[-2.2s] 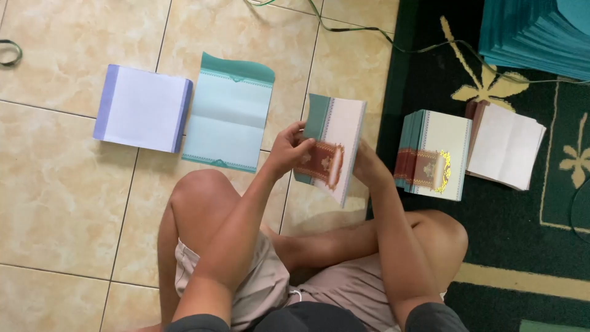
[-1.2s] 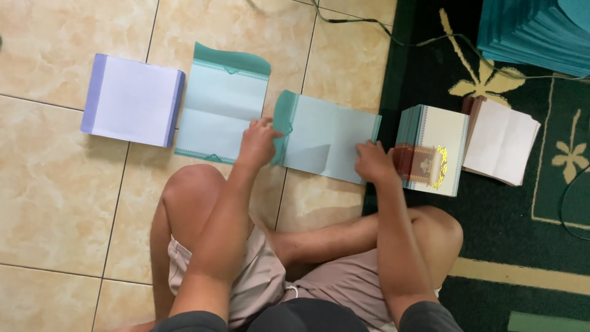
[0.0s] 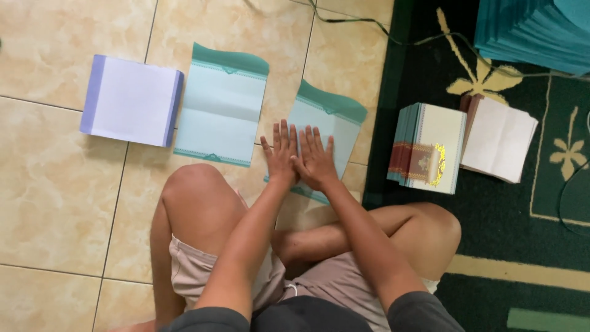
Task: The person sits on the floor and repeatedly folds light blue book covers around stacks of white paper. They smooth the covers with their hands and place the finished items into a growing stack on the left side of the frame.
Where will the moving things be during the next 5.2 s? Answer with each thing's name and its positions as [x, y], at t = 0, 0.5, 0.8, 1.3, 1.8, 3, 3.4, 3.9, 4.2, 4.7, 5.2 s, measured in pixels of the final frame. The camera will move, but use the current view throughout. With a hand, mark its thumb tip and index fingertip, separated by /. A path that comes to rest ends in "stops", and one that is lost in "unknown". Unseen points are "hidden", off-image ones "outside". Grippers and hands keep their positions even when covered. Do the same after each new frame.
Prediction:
left hand: [298, 152]/[294, 126] [307, 151]/[292, 130] [328, 166]/[333, 144] [293, 142]/[285, 121] [292, 141]/[286, 120] [315, 122]/[304, 97] [308, 145]/[294, 116] [306, 145]/[294, 116] [306, 144]/[292, 115] [322, 121]/[317, 98] [309, 126]/[296, 99]
right hand: [291, 157]/[299, 131] [333, 145]/[352, 127] [334, 146]/[347, 126] [316, 150]/[329, 129] [303, 132]/[322, 109] [325, 126]/[348, 106] [325, 126]/[346, 108] [321, 124]/[332, 105] [330, 123]/[350, 105] [329, 126]/[350, 105] [320, 121]/[341, 99]

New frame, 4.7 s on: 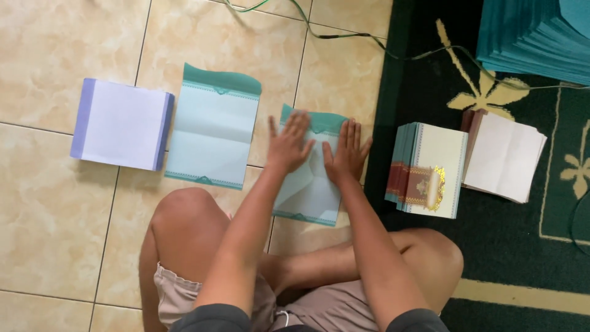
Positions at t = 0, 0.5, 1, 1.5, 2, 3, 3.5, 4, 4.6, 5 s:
light blue folding cover with teal edges: [310, 166] [311, 165] [309, 167] [309, 162] [307, 160] [280, 141] [214, 125] stops
left hand: [315, 140]/[310, 116] [301, 145]/[288, 117] [300, 145]/[286, 117] [313, 186]/[311, 157] [293, 188]/[270, 161] [238, 142]/[235, 133] [185, 127]/[171, 116] [189, 139]/[179, 125] [277, 154]/[277, 140] [313, 185]/[312, 171]
right hand: [323, 145]/[345, 122] [313, 140]/[335, 117] [331, 143]/[346, 122] [313, 186]/[312, 163] [323, 181]/[347, 164] [313, 158]/[316, 160] [250, 138]/[255, 138] [245, 140]/[252, 135] [283, 156]/[283, 150] [387, 179]/[406, 172]

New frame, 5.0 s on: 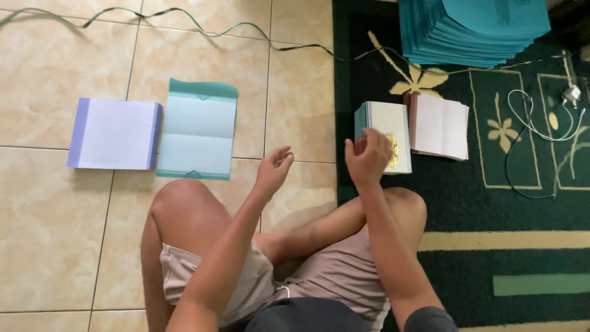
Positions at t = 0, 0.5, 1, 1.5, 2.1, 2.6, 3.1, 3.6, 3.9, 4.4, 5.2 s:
light blue folding cover with teal edges: [387, 136] [366, 129] [287, 136] [280, 145] [280, 143] [279, 145] [280, 143] [287, 147] [294, 165] stops
left hand: [291, 156]/[289, 147] [297, 162]/[296, 154] [291, 146]/[278, 132] [291, 172]/[292, 154] [295, 170]/[287, 151] [296, 171]/[287, 151] [295, 170]/[287, 150] [303, 176]/[297, 161] [299, 177]/[297, 162] [288, 153]/[272, 130] [289, 152]/[272, 130]
right hand: [350, 141]/[362, 131] [356, 142]/[359, 134] [313, 148]/[317, 132] [303, 159]/[328, 135] [301, 155]/[315, 141] [298, 130]/[315, 117] [309, 182]/[316, 164] [310, 159]/[329, 151] [307, 150]/[311, 131] [301, 150]/[305, 129] [305, 143]/[312, 127]

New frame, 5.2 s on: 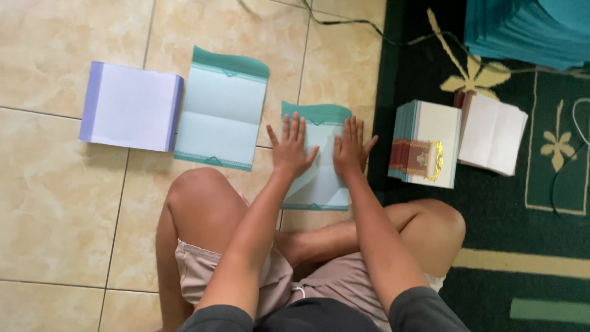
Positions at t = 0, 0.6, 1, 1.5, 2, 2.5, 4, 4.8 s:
light blue folding cover with teal edges: [316, 157] [316, 155] [315, 154] [314, 155] [313, 155] [314, 156] [322, 149] [242, 97]
left hand: [319, 147]/[303, 119] [307, 156]/[298, 133] [301, 153]/[299, 132] [301, 154]/[299, 132] [337, 146]/[332, 126] [305, 152]/[282, 130] [292, 156]/[279, 127] [199, 111]/[187, 92]
right hand: [336, 137]/[346, 119] [336, 136]/[347, 119] [323, 140]/[337, 119] [312, 132]/[321, 109] [331, 127]/[343, 103] [335, 123]/[345, 103] [357, 149]/[362, 142] [282, 116]/[284, 113]

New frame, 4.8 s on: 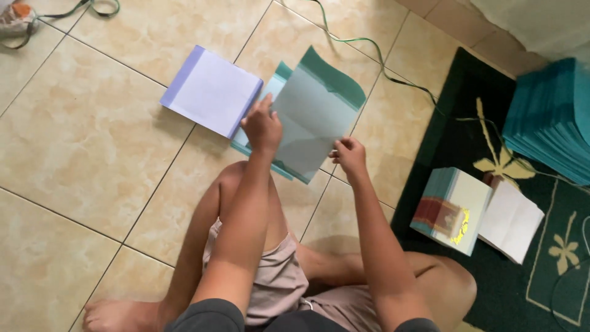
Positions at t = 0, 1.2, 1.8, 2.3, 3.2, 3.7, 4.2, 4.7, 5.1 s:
light blue folding cover with teal edges: [311, 115] [284, 118] stops
light blue folding cover with teal edges: [462, 211] [462, 211] [462, 209] [394, 159] [371, 165] [367, 167] [347, 177] [351, 176] [354, 165]
left hand: [274, 114]/[271, 96] [307, 130]/[298, 115] [372, 185]/[369, 177] [381, 190]/[370, 172] [357, 164]/[349, 144] [348, 160]/[343, 147] [326, 185]/[338, 160] [344, 186]/[340, 162] [355, 192]/[349, 172]
right hand: [336, 142]/[337, 140] [318, 137]/[321, 138] [430, 197]/[472, 198] [406, 188]/[404, 173] [386, 179]/[388, 171] [392, 179]/[397, 172] [386, 178]/[394, 164] [352, 176]/[355, 159] [361, 171]/[379, 158]

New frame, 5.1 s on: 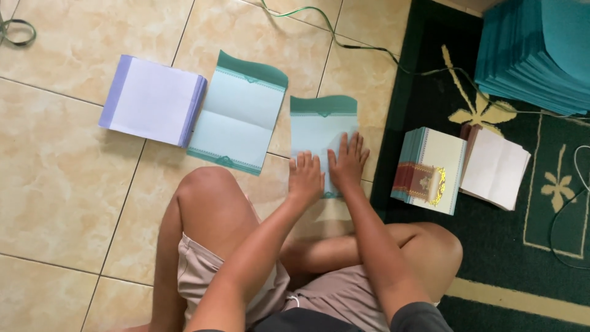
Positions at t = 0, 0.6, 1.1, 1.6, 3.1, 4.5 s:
left hand: [325, 175]/[316, 156] [312, 163]/[309, 142] [341, 186]/[340, 164] [317, 171]/[313, 148] [320, 135]/[312, 112] [326, 133]/[314, 112]
right hand: [327, 152]/[344, 135] [315, 165]/[317, 144] [352, 154]/[367, 141] [327, 155]/[340, 136] [337, 130]/[355, 112] [344, 134]/[356, 118]

